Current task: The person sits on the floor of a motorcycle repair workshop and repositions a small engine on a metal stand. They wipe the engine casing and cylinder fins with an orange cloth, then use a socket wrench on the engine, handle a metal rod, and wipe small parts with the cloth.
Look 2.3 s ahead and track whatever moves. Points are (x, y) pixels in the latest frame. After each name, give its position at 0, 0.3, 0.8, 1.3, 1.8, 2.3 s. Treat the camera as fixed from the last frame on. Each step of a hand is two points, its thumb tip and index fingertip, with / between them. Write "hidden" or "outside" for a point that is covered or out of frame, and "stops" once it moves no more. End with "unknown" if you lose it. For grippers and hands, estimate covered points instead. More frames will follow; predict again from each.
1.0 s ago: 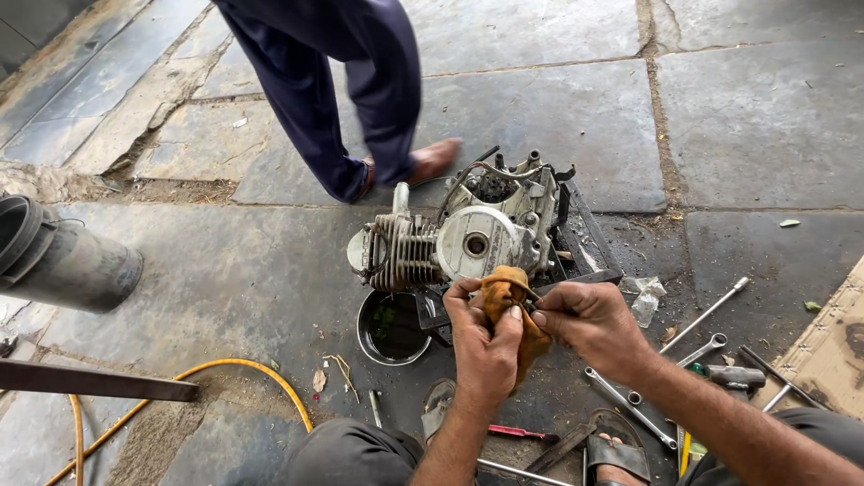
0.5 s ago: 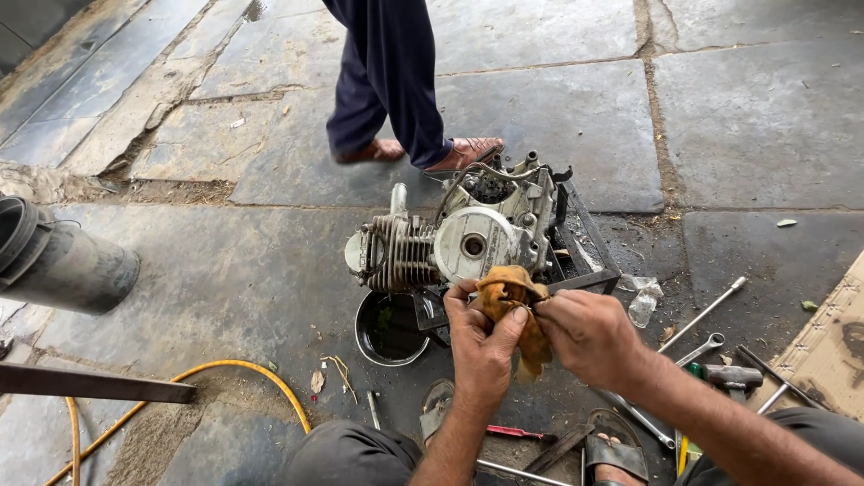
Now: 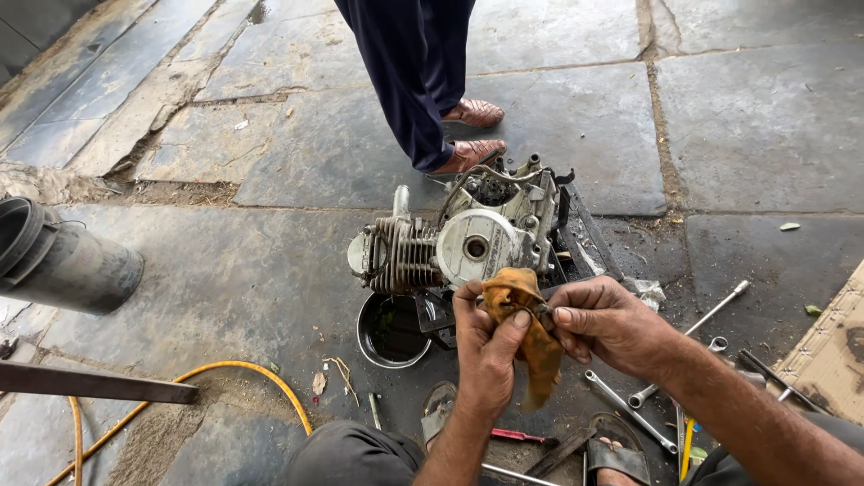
small dark metal part: (543, 312) (541, 313) (553, 309) (546, 289) (544, 304) (543, 321)
left hand: (520, 315)/(487, 281) (531, 317)/(492, 284) (498, 302)/(484, 275) (494, 302)/(497, 282) (528, 315)/(492, 269) (518, 312)/(495, 290)
right hand: (562, 313)/(555, 327) (551, 325)/(541, 331) (566, 304)/(553, 320) (555, 294)/(548, 291) (542, 311)/(540, 307) (553, 330)/(537, 335)

